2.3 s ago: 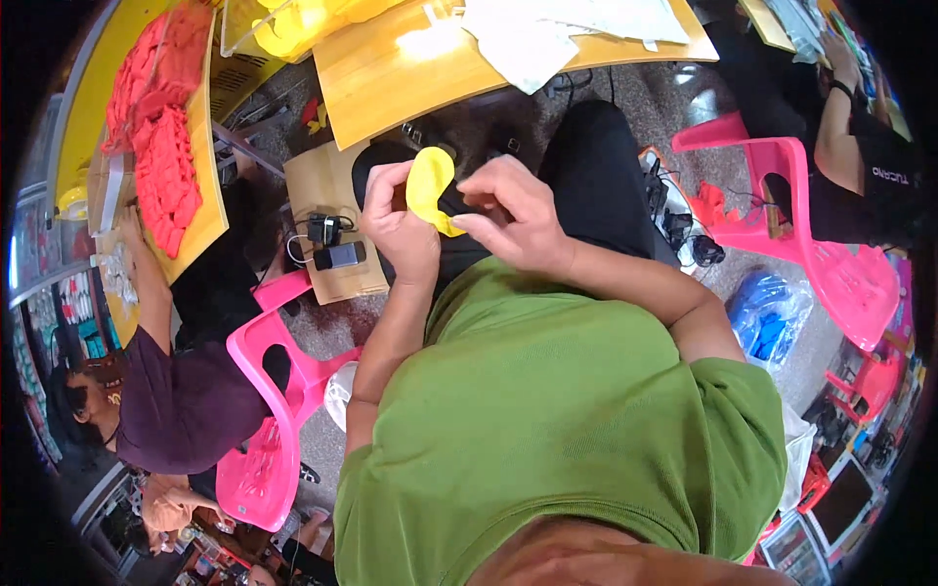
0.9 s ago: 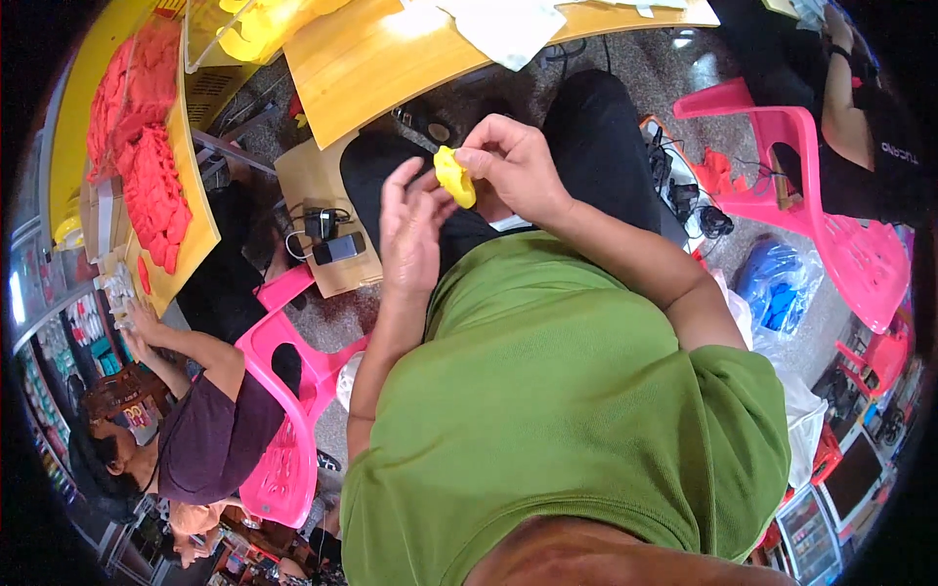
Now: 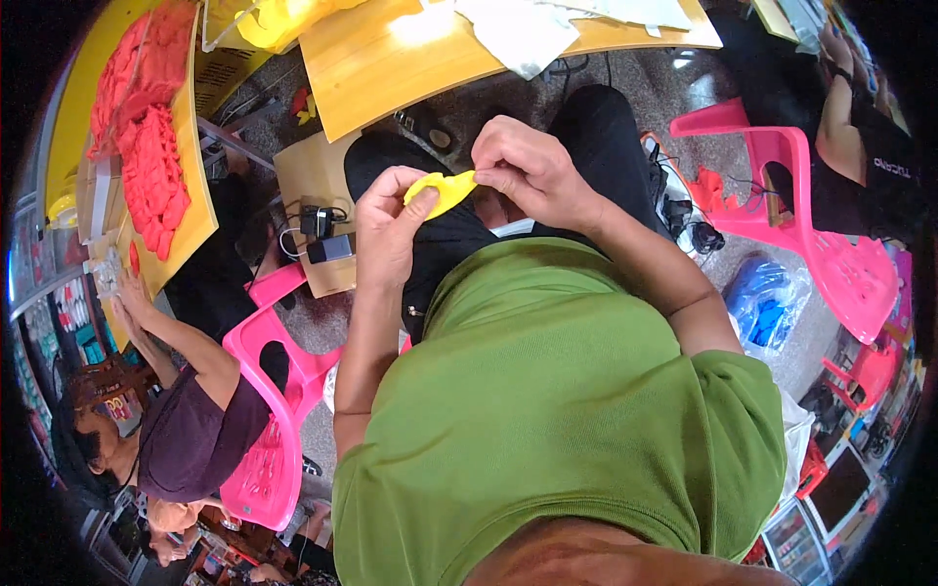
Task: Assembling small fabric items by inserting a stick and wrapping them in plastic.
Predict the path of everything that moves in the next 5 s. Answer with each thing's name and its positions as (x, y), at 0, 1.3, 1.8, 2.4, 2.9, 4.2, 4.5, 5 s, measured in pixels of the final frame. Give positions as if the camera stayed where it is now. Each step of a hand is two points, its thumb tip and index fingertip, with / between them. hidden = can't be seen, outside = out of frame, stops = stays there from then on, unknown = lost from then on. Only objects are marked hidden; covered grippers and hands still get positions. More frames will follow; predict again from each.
yellow fabric piece: (443, 190) (376, 173) (334, 140) (335, 134) (375, 139) (396, 156) (400, 160) (394, 169)
thin wooden stick: (535, 6) hidden (380, 176) (396, 168) (415, 179) (422, 193) (428, 196) (430, 200)
left hand: (432, 192)/(428, 179) (355, 157)/(356, 142) (307, 149)/(316, 126) (317, 143)/(320, 119) (353, 128)/(353, 118) (340, 166)/(354, 142) (327, 167)/(336, 146) (358, 169)/(348, 159)
right hand: (480, 167)/(489, 168) outside (465, 181)/(471, 174) (455, 182)/(458, 174) (455, 189)/(450, 181) (456, 198)/(452, 203) stops

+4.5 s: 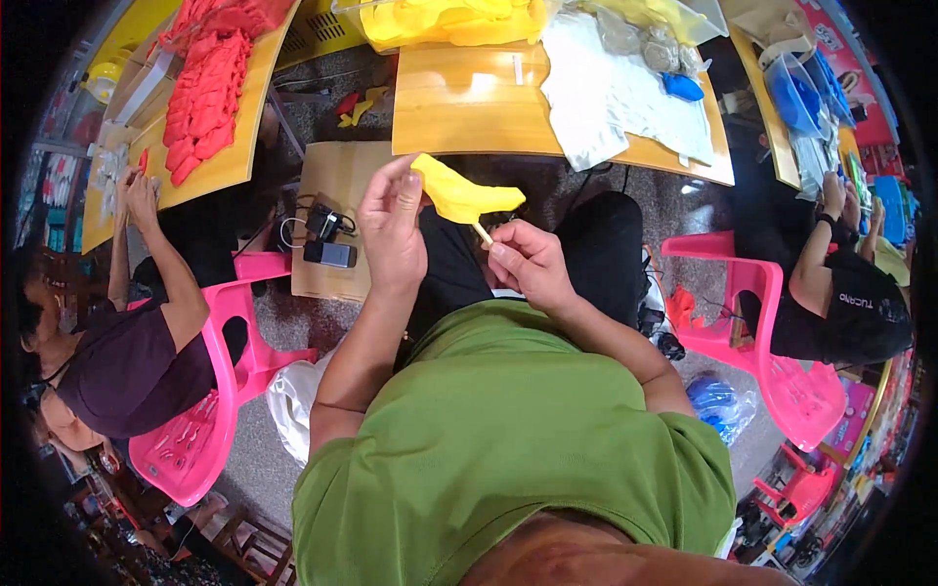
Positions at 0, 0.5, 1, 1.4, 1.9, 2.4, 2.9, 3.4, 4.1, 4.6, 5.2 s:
yellow fabric piece: (465, 195) (465, 199) (463, 199) (463, 205) (468, 220) (471, 223) (476, 212) (472, 209) (468, 206) (470, 203) (494, 186)
thin wooden stick: (484, 233) (486, 236) (481, 239) (485, 242) (479, 251) (483, 259) (488, 245) (486, 247) (484, 237) (489, 240) (510, 223)
left hand: (403, 172)/(416, 158) (437, 186)/(430, 173) (430, 188)/(428, 173) (425, 188)/(426, 176) (413, 189)/(419, 178) (411, 195)/(420, 183) (424, 189)/(427, 187) (421, 188)/(424, 187) (425, 183)/(427, 179) (415, 182)/(422, 178) (480, 236)/(472, 217)
right hand: (494, 245)/(488, 248) (491, 251)/(490, 253) (488, 251)/(487, 255) (493, 251)/(487, 256) (482, 258)/(476, 271) (491, 263)/(484, 284) (490, 252)/(482, 269) (494, 248)/(485, 273) (491, 245)/(488, 262) (497, 247)/(490, 266) (517, 227)/(508, 249)

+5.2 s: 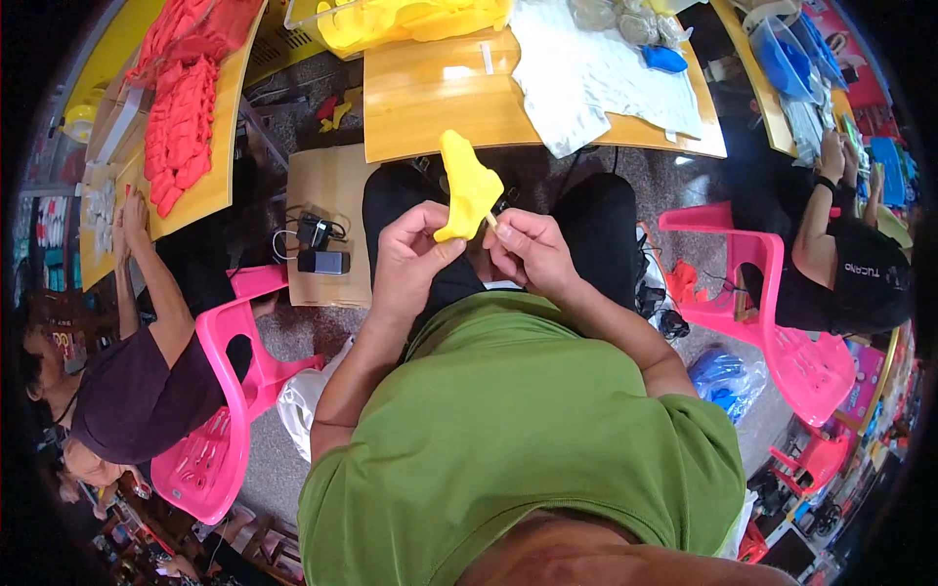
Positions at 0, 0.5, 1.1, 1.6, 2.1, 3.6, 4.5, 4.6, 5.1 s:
yellow fabric piece: (469, 186) (449, 213) (443, 219) (447, 216) (454, 212) (460, 220) (459, 231) (462, 231) (465, 239)
thin wooden stick: (491, 221) (481, 241) (478, 239) (484, 242) (487, 244) stops
left hand: (459, 239)/(450, 221) (445, 184)/(444, 186) (429, 185)/(432, 184) (409, 181)/(424, 170) (420, 182)/(430, 174) (428, 195)/(434, 186) (471, 197)/(465, 195) (472, 195)/(465, 192) (477, 206)/(467, 210)
right hand: (499, 225)/(492, 248) (490, 246)/(484, 267) (488, 247)/(480, 267) (495, 250)/(484, 271) (498, 247)/(489, 271) (500, 254)/(491, 274) (494, 260)/(490, 270) stops

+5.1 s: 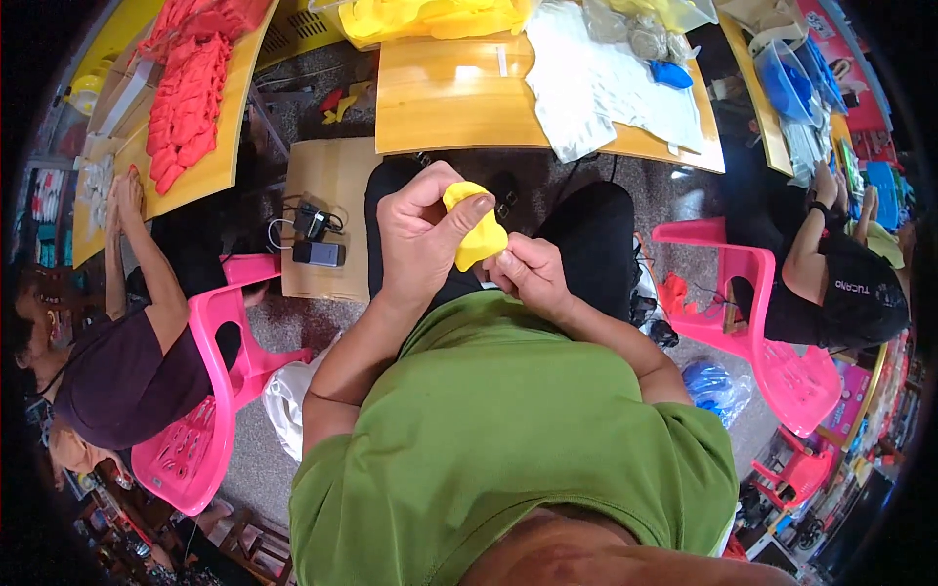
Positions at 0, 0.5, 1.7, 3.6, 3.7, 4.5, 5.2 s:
yellow fabric piece: (478, 230) (456, 215) (443, 115) (484, 82) stops
thin wooden stick: (494, 246) (490, 242) hidden hidden hidden (578, 83) (578, 83)
crumpled clear plastic bag: (605, 23) (605, 23) (605, 23) (620, 47) (619, 57) (569, 119) (522, 157)
left hand: (491, 200)/(481, 203) (427, 176)/(448, 178) (439, 96)/(439, 81) (486, 77)/(466, 52) (494, 73)/(474, 50) (521, 127)/(531, 120) (526, 113)/(519, 104)
right hand: (496, 256)/(489, 269) (491, 248)/(485, 266) (590, 93)/(589, 94) (649, 52)/(624, 31) (647, 63)/(616, 37) (571, 105)/(577, 102) (538, 145)/(531, 118)

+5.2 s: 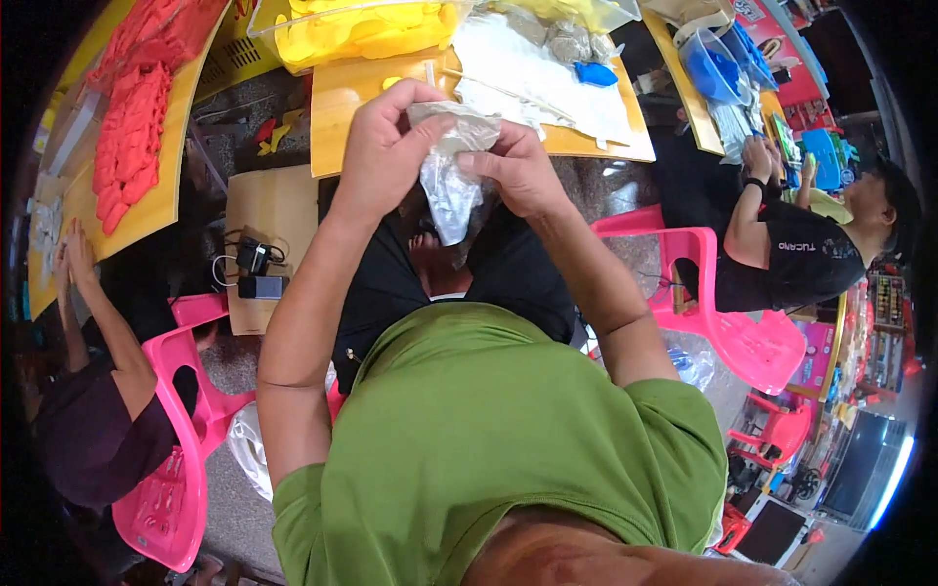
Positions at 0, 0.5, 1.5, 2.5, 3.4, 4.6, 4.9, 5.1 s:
crumpled clear plastic bag: (453, 164) (448, 159) (434, 182) (444, 202) (438, 195) (457, 216) (452, 198) (462, 204)
left hand: (455, 122)/(448, 114) (440, 131)/(438, 112) (405, 154)/(411, 120) (419, 174)/(426, 161) (422, 159)/(422, 140) (435, 163)/(434, 146) (425, 153)/(424, 137) (417, 166)/(420, 146)
right hand: (469, 153)/(460, 128) (468, 183)/(458, 158) (466, 193)/(463, 177) (479, 177)/(490, 168) (486, 160)/(479, 153) (481, 205)/(468, 179) (470, 200)/(465, 169) (478, 180)/(468, 158)

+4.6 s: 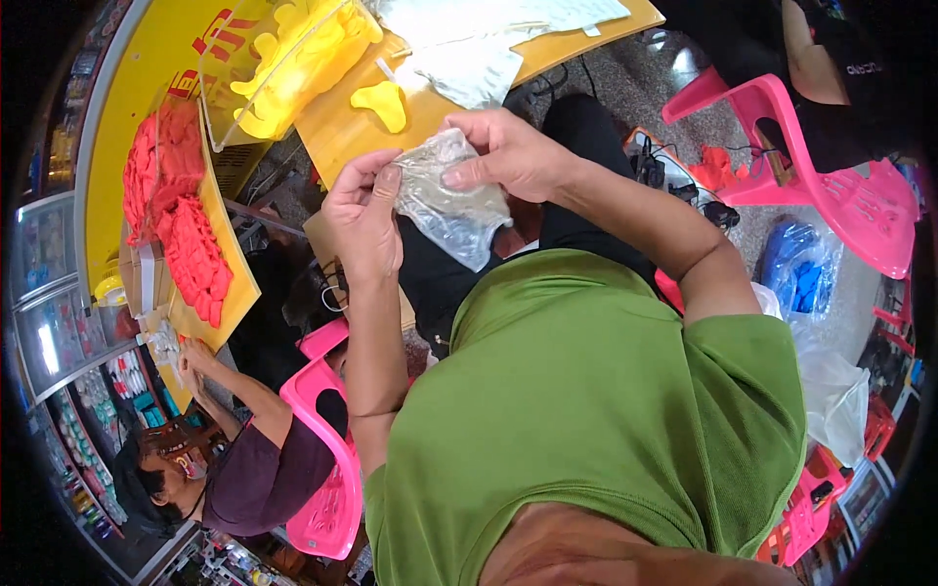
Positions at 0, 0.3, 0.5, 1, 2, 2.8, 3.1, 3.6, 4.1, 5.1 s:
crumpled clear plastic bag: (448, 195) (441, 178) (459, 176) (441, 185) (430, 203) (424, 229) (427, 217) (435, 208) (449, 219) (467, 123)
left hand: (396, 164)/(389, 149) (386, 159)/(380, 145) (390, 172)/(389, 149) (430, 196)/(433, 168) (405, 185)/(404, 148) (359, 193)/(379, 184) (348, 198)/(379, 167) (413, 191)/(433, 168) (380, 197)/(413, 223) (394, 84)/(372, 99)
right hand: (448, 182)/(431, 161) (451, 175)/(430, 150) (451, 151)/(433, 135) (464, 181)/(446, 156) (455, 198)/(447, 187) (460, 226)/(452, 218) (455, 221)/(455, 213) (472, 213)/(458, 205) (458, 229)/(447, 196) (474, 138)/(479, 148)

